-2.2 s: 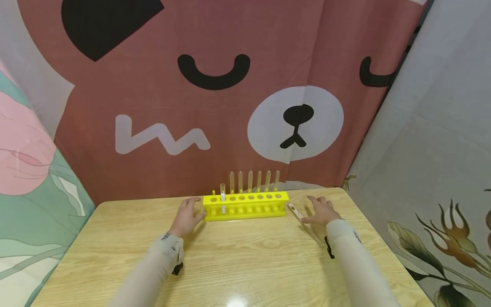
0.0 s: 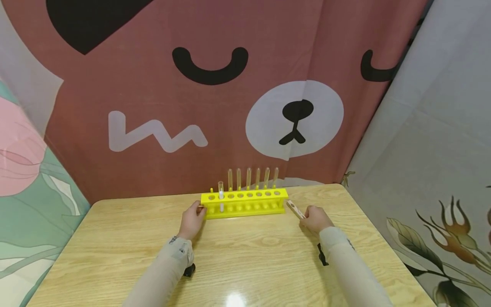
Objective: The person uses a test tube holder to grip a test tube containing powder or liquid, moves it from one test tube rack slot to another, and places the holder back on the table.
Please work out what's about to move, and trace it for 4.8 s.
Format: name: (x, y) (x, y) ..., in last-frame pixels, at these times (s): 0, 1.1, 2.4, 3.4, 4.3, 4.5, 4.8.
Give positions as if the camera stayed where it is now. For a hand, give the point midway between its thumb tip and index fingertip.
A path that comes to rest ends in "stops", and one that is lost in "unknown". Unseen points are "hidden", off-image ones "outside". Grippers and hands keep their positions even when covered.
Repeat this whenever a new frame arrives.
wooden test tube holder: (301, 214) (304, 209) (299, 197) (277, 195) (261, 195) (259, 193) (255, 190)
right hand: (306, 222) (311, 214) (304, 202) (282, 199) (266, 199) (263, 197) (259, 195)

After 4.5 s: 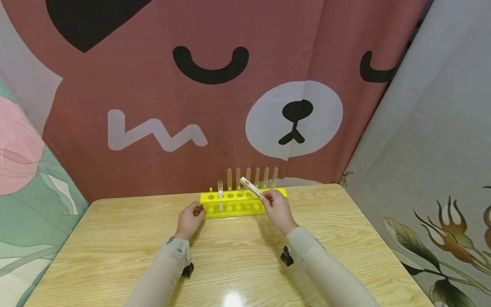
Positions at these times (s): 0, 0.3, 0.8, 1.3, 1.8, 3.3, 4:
wooden test tube holder: (259, 193) (255, 190) (248, 188) (243, 186) (238, 188) (234, 189) (234, 190)
right hand: (262, 197) (259, 194) (253, 193) (250, 192) (245, 192) (241, 193) (241, 195)

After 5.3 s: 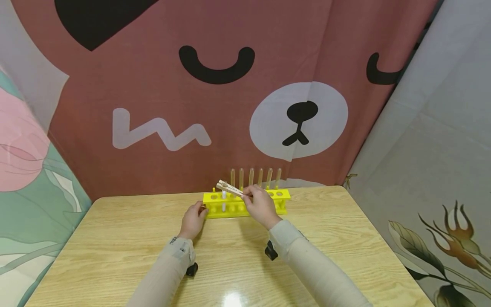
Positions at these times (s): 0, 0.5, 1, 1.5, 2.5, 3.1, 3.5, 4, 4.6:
wooden test tube holder: (238, 192) (239, 191) (239, 189) (240, 188) (243, 183) (245, 181) (247, 178) (249, 176) (253, 174)
test tube with white powder: (224, 196) (224, 195) (225, 194) (225, 193) (226, 188) (228, 186) (229, 183) (231, 181) (235, 179)
right hand: (244, 196) (244, 196) (245, 194) (246, 193) (249, 188) (251, 186) (253, 184) (255, 181) (261, 178)

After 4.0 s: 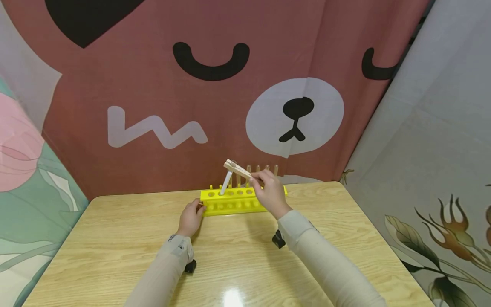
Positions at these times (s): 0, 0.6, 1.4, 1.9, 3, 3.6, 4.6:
wooden test tube holder: (245, 173) (250, 171) (252, 172) (251, 175) (245, 179) (244, 182) (245, 186)
test tube with white powder: (228, 178) (232, 176) (235, 177) (234, 181) (231, 187) (230, 190) (230, 191)
right hand: (252, 178) (258, 175) (260, 177) (257, 179) (252, 183) (250, 187) (251, 189)

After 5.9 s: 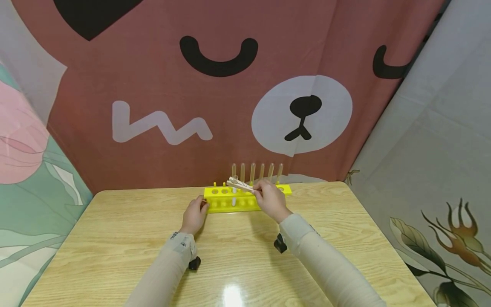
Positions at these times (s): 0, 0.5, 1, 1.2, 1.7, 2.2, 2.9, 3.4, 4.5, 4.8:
wooden test tube holder: (248, 188) (248, 186) (249, 184) (249, 183) (250, 180) (251, 178) (254, 178) (257, 181) (257, 195) (257, 197)
right hand: (254, 192) (255, 190) (255, 188) (255, 187) (256, 185) (257, 184) (261, 183) (263, 187) (263, 198) (264, 201)

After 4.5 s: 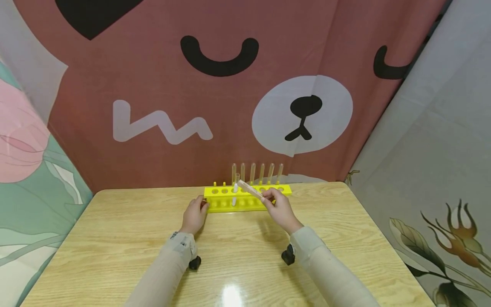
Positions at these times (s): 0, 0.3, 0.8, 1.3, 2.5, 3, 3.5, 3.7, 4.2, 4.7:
wooden test tube holder: (257, 194) (257, 197) (255, 203) (253, 210) (252, 222) stops
right hand: (263, 198) (264, 201) (261, 207) (260, 213) (258, 224) stops

